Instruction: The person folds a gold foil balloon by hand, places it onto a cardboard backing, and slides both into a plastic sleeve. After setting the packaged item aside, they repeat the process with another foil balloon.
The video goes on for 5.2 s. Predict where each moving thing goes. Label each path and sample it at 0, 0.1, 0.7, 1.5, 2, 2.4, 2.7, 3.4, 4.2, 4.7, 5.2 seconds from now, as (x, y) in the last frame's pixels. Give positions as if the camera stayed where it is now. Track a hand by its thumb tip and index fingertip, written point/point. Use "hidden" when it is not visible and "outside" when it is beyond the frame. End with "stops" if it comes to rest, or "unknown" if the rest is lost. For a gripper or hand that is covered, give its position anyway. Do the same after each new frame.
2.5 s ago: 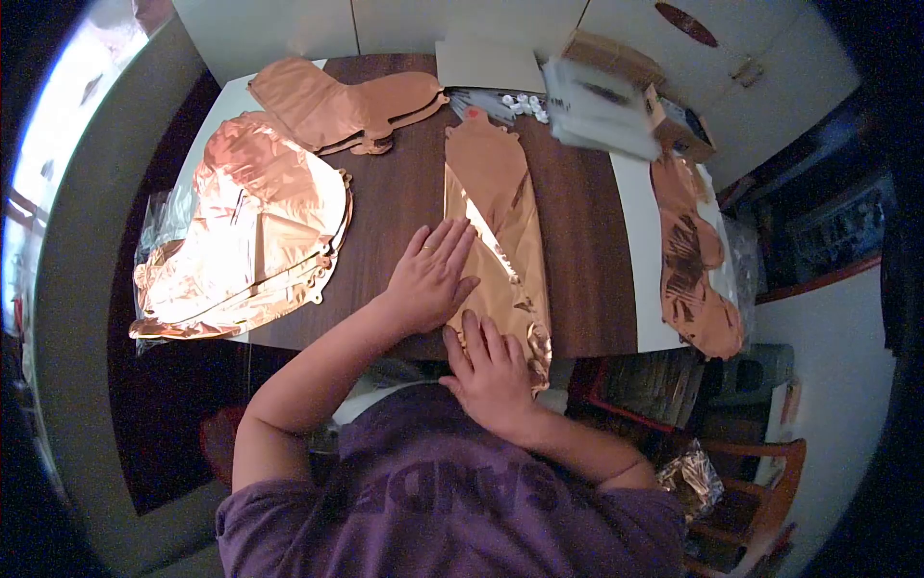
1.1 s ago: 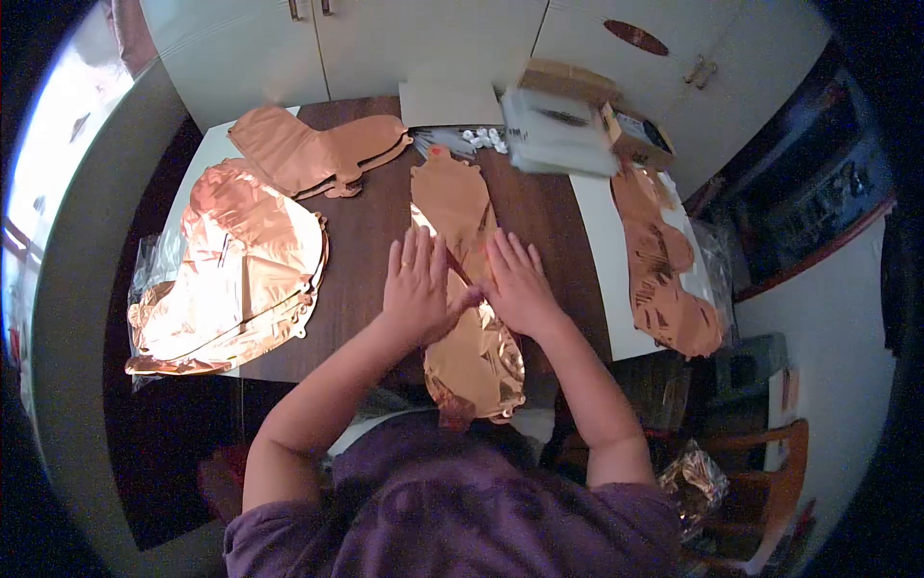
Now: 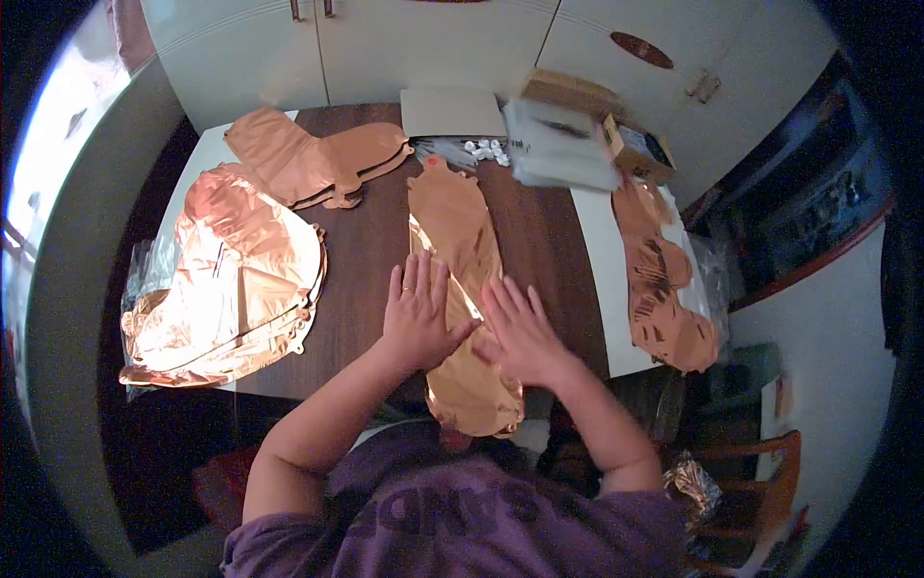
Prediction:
gold foil balloon: (462, 296) (463, 296) (460, 273) (472, 354) (467, 350) (474, 366) (473, 382) (466, 323) (477, 297) (474, 294) (472, 302)
cardboard backing printed FALL: hidden hidden hidden (479, 223) (449, 281) (464, 299) (468, 317) (460, 313) (460, 313) (460, 313) (507, 203)
left hand: (474, 320)/(438, 263) (476, 321)/(440, 262) (475, 319)/(445, 262) (431, 276)/(399, 238) (423, 334)/(432, 292) (428, 345)/(454, 317) (428, 364)/(457, 335) (429, 372)/(417, 362) (480, 411)/(491, 347) stops
right hand: (477, 339)/(489, 286) (476, 350)/(489, 294) (435, 131)/(441, 119) (550, 230)/(538, 233) (518, 390)/(515, 343) (516, 390)/(507, 370) (514, 401)/(508, 389) (499, 338)/(512, 313) (520, 271)/(521, 253) (556, 218)/(554, 214) (575, 185)/(569, 187)

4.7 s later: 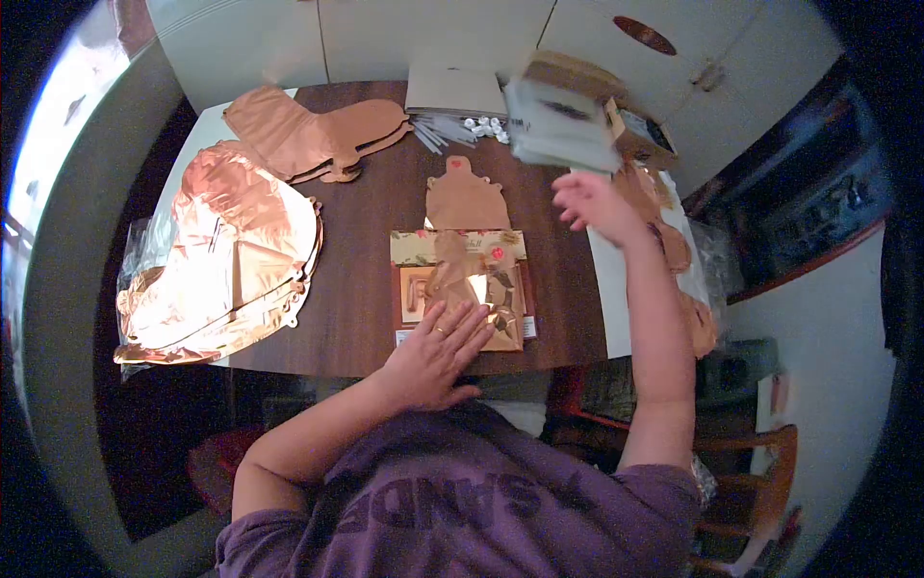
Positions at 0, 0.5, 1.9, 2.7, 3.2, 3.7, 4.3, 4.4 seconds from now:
gold foil balloon: (472, 267) (469, 275) (464, 302) (472, 304) (488, 327) (498, 289) (471, 292) (466, 298)
cardboard backing printed FALL: (455, 288) (507, 175) (482, 317) (474, 329) (503, 351) (495, 309) (477, 318) (477, 318)
left hand: (477, 391)/(490, 324) (477, 390)/(489, 323) (466, 354)/(473, 328) (465, 341)/(462, 274) (456, 352)/(458, 295) (490, 337)/(483, 279) (461, 349)/(465, 292) (433, 341)/(446, 292)
right hand: (556, 194)/(554, 191) (576, 162)/(570, 163) (499, 302)/(486, 289) (469, 329)/(492, 272) (488, 387)/(484, 352) (513, 306)/(513, 294) (465, 328)/(490, 277) (452, 339)/(484, 280)

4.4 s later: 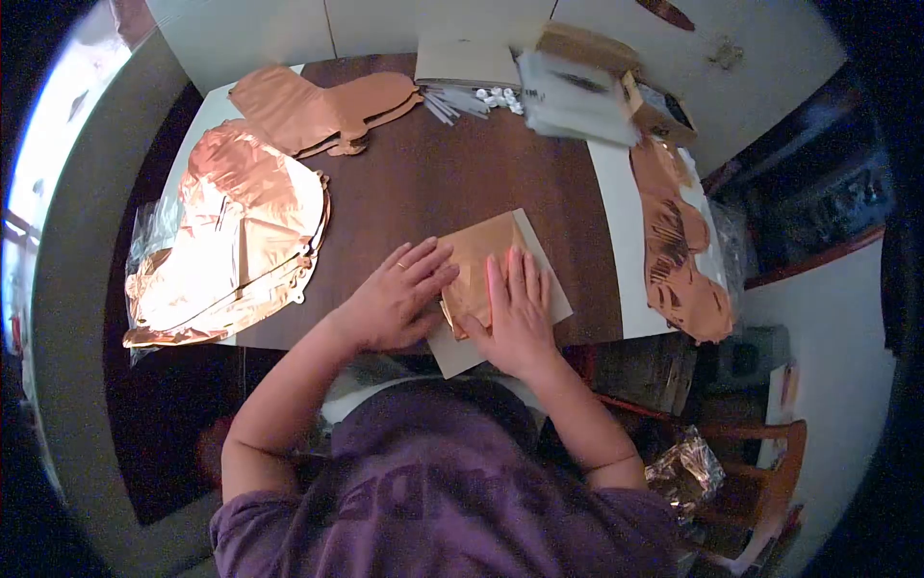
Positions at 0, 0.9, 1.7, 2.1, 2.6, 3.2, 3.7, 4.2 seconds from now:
gold foil balloon: (476, 272) (482, 266) (481, 271) (474, 277) (488, 300) (481, 286) (481, 287) (472, 265)
cardboard backing printed FALL: (488, 293) (488, 293) (485, 294) (480, 296) (479, 314) (560, 350) (504, 239) (472, 270)
left hand: (442, 316)/(456, 265) (470, 295)/(455, 260) (492, 313)/(461, 247) (487, 337)/(454, 257) (451, 350)/(471, 282) (439, 335)/(464, 276) (437, 337)/(460, 279) (440, 320)/(451, 259)
right hand: (462, 315)/(497, 254) (459, 326)/(499, 253) (483, 278)/(496, 221) (480, 275)/(498, 217) (551, 360)/(564, 363) (628, 375)/(621, 362) (565, 289)/(567, 294) (506, 228)/(505, 221)

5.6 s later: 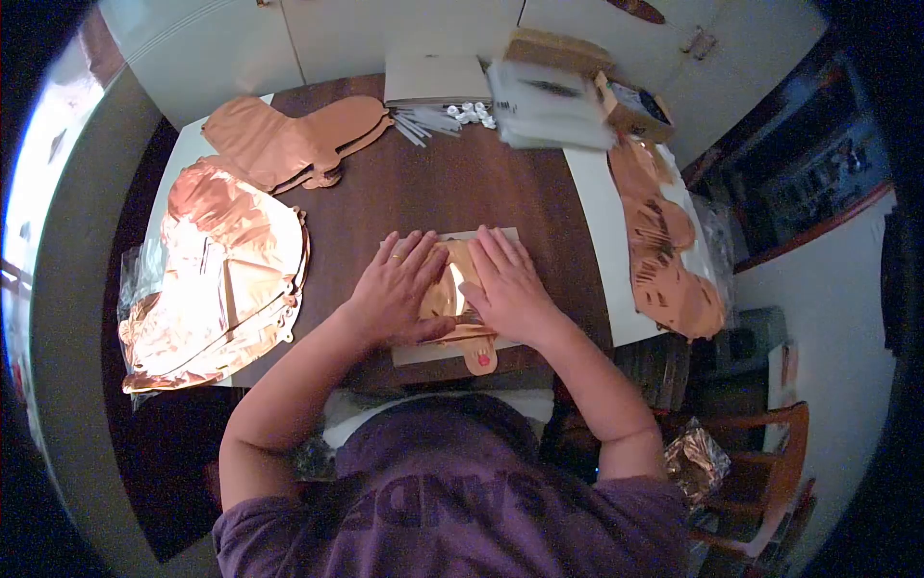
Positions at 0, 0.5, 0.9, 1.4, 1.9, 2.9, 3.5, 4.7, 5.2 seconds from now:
left hand: (452, 320)/(439, 245) (414, 334)/(405, 249) (408, 335)/(427, 283) (402, 327)/(418, 304) (410, 347)/(422, 299) (457, 326)/(429, 257) (471, 339)/(438, 255) stops
right hand: (465, 289)/(475, 238) (462, 291)/(478, 237) (467, 290)/(478, 237) (467, 285)/(475, 234) (445, 284)/(463, 223) (515, 232)/(503, 212) (502, 236)/(493, 228) (501, 243)/(502, 246) (499, 240)/(511, 243)

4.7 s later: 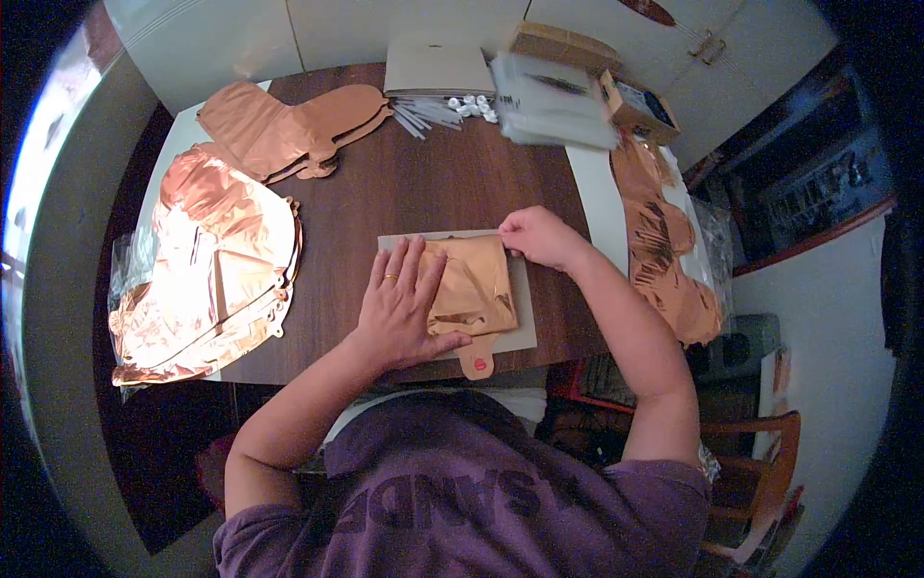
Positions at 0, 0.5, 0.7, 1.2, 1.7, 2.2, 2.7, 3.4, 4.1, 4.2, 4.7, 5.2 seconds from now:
gold foil balloon: (466, 286) (466, 289) (465, 290) (465, 290) (459, 291) (458, 291) (448, 293) stops
right hand: (499, 241)/(501, 244) (498, 238)/(510, 241) (488, 244)/(503, 247) (481, 250)/(486, 220) (463, 291)/(491, 233) (467, 301)/(488, 246) (468, 303)/(487, 246) (468, 306)/(486, 246) (468, 298)/(484, 246) (466, 299)/(483, 248) (482, 264)/(496, 228) (487, 251)/(496, 249)

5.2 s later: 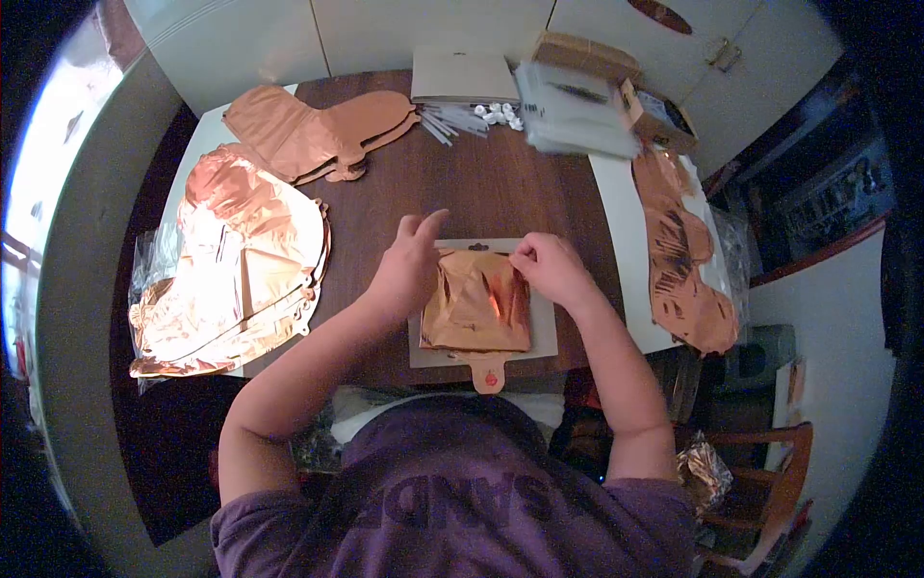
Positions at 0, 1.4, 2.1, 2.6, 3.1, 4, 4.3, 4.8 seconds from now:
right hand: (513, 257)/(522, 255) (530, 264)/(527, 250) (496, 311)/(521, 258) (493, 297)/(508, 249) (488, 291)/(506, 241) unknown

